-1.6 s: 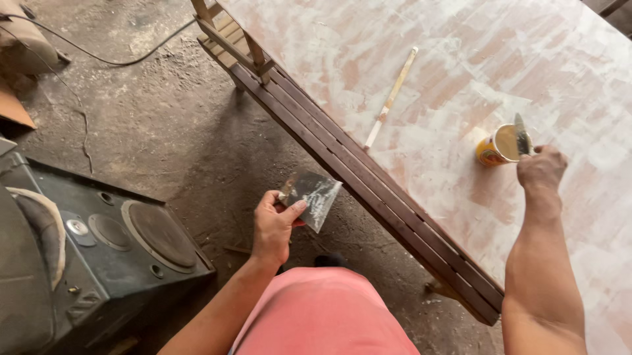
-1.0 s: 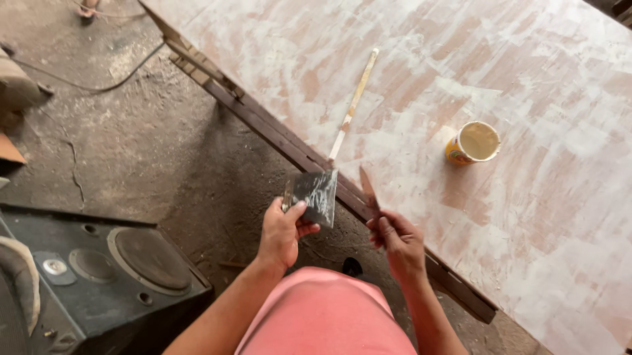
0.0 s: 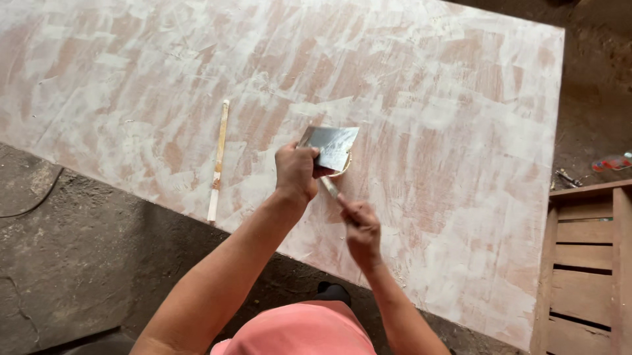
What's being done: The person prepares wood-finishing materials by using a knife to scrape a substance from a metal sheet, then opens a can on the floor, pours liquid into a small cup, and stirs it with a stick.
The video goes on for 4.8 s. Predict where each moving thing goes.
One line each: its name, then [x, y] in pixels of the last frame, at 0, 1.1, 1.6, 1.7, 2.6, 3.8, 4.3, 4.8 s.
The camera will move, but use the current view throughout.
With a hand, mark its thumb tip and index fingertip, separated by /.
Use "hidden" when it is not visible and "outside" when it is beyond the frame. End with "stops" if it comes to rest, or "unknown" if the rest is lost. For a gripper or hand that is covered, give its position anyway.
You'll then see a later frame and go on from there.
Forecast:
flat metal scraper sheet: [331, 146] [304, 139] [305, 147] [303, 150] [230, 231] [124, 325] [81, 343] [94, 346]
pointed knife: [334, 191] [328, 177] [346, 166] [350, 165] [201, 234] [120, 339] [107, 321] [108, 331]
left hand: [316, 148]/[317, 141] [293, 141]/[294, 134] [292, 149]/[290, 143] [291, 152]/[289, 144] [220, 250]/[233, 247] outside outside outside
right hand: [350, 211]/[344, 198] [345, 196]/[343, 185] [361, 178]/[361, 177] [364, 173]/[365, 177] [233, 254]/[230, 244] [120, 322]/[112, 323] [105, 348]/[99, 345] [103, 343]/[92, 343]

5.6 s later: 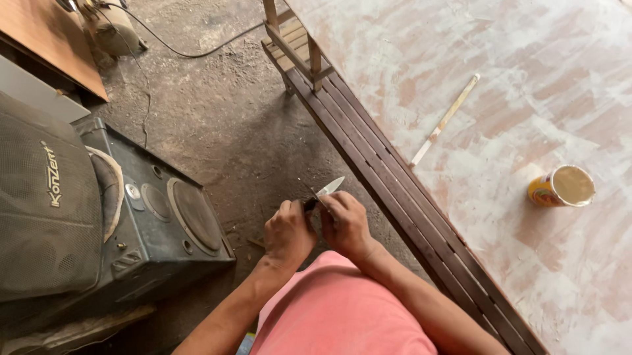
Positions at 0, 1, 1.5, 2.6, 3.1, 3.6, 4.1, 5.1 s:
flat metal scraper sheet: [316, 196] [326, 193] [324, 189] [314, 216] [319, 219] [356, 183] [352, 193] [363, 199]
left hand: [307, 216]/[302, 213] [311, 220]/[304, 215] [311, 213]/[303, 211] [317, 217]/[318, 223] [313, 216]/[317, 221] [308, 216]/[308, 218] [305, 220]/[301, 222] [309, 215]/[306, 219]
right hand: [326, 210]/[322, 201] [334, 203]/[329, 191] [331, 209]/[330, 195] [324, 228]/[319, 212] [325, 220]/[322, 212] [359, 191]/[357, 191] [354, 193]/[346, 183] [360, 200]/[359, 197]

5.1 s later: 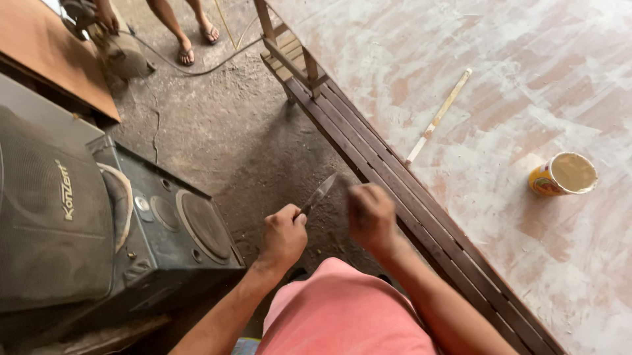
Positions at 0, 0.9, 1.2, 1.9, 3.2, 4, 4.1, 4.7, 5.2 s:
flat metal scraper sheet: [354, 195] [359, 174] [361, 175] [328, 210] [335, 184] [318, 191] [300, 209] [320, 184] [322, 199]
left hand: [304, 215]/[302, 219] [283, 212]/[282, 210] [304, 212]/[293, 201] [309, 217]/[300, 216] [301, 216]/[311, 222] [299, 213]/[304, 221] stops
right hand: [351, 196]/[350, 194] [355, 182]/[361, 183] [358, 182]/[362, 182] [329, 211]/[322, 200] [338, 192]/[336, 183] [321, 199]/[316, 190] [308, 218]/[302, 208] [320, 197]/[316, 190] [322, 202]/[312, 193]

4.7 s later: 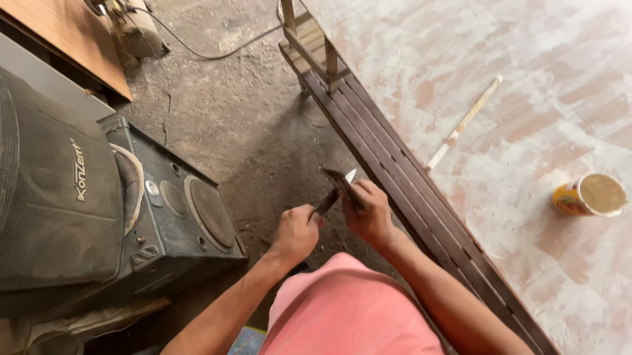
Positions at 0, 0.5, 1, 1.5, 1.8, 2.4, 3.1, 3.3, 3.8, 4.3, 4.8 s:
flat metal scraper sheet: [342, 185] [342, 201] [391, 168] [347, 210] [339, 205] [334, 186] [315, 170] [312, 175] [300, 180] [305, 180] [306, 179]
pointed knife: [330, 199] [331, 195] [320, 185] [341, 161] [382, 151] [356, 182] [317, 189] [324, 169] [308, 191] [301, 205] [303, 202]
left hand: [315, 214]/[317, 220] [315, 212]/[317, 220] [303, 205]/[305, 214] [344, 205]/[345, 193] [333, 205]/[335, 200] [328, 184]/[337, 171] [289, 150]/[317, 144] [287, 156]/[313, 150] [276, 159]/[297, 155] [277, 160]/[303, 157] [273, 159]/[308, 157]
right hand: [340, 199]/[338, 191] [341, 204]/[332, 194] [385, 179]/[391, 175] [358, 185]/[350, 178] [386, 140]/[373, 146] [355, 198]/[349, 176] [338, 210]/[322, 191] [336, 205]/[321, 180] [325, 206]/[309, 181] [323, 211]/[305, 187] [323, 208]/[306, 186]

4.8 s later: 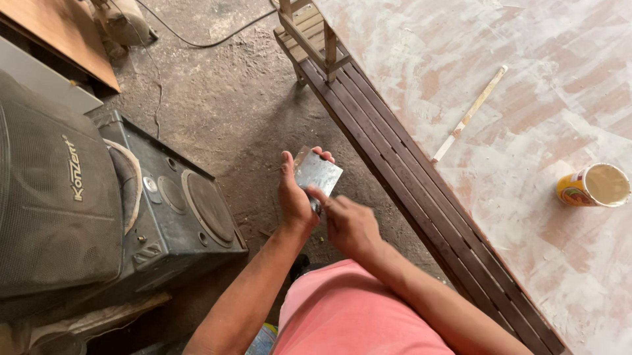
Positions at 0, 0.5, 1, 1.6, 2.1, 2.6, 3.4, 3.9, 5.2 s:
pointed knife: [313, 198] [314, 192] [318, 173] [319, 193] [314, 199] [308, 198] [318, 183] [324, 173] [325, 186]
left hand: [283, 155]/[318, 153] [279, 155]/[321, 151] [276, 156]/[320, 150] [268, 148]/[319, 142] [267, 146]/[315, 145] [261, 142]/[308, 142] [269, 144]/[312, 142] [277, 147]/[317, 149] [268, 145]/[315, 144]
right hand: [334, 204]/[316, 183] [335, 205]/[317, 182] [335, 197]/[318, 173] [335, 209]/[318, 183] [338, 211]/[321, 188] [337, 210]/[320, 186] [338, 194]/[322, 170] [340, 198]/[327, 174] [341, 211]/[323, 187]

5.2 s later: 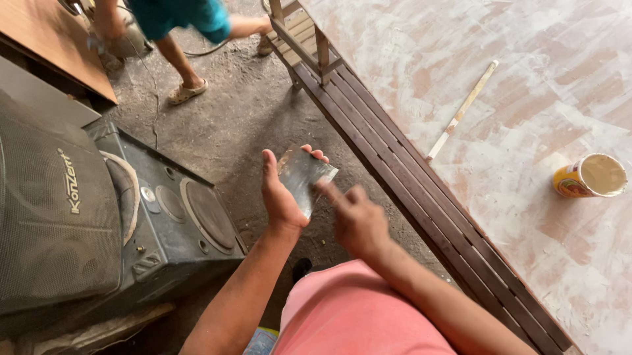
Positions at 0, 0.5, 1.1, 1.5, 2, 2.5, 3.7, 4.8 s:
flat metal scraper sheet: [305, 177] [299, 171] [299, 174] [293, 170] [315, 173] [305, 162] [306, 163] [340, 170]
pointed knife: [319, 188] [316, 185] [319, 177] [312, 178] [345, 155] hidden [307, 198] [381, 138]
left hand: [259, 151]/[306, 147] [252, 145]/[297, 135] [255, 148]/[299, 140] [249, 140]/[294, 137] [283, 128]/[329, 142] [267, 153]/[295, 118] [257, 146]/[305, 119] [309, 141]/[333, 127]
right hand: [336, 212]/[316, 189] [333, 214]/[314, 186] [340, 196]/[324, 170] [344, 191]/[327, 172] [338, 178]/[340, 176] [330, 180]/[333, 177] [339, 209]/[317, 188] [356, 160]/[358, 154]

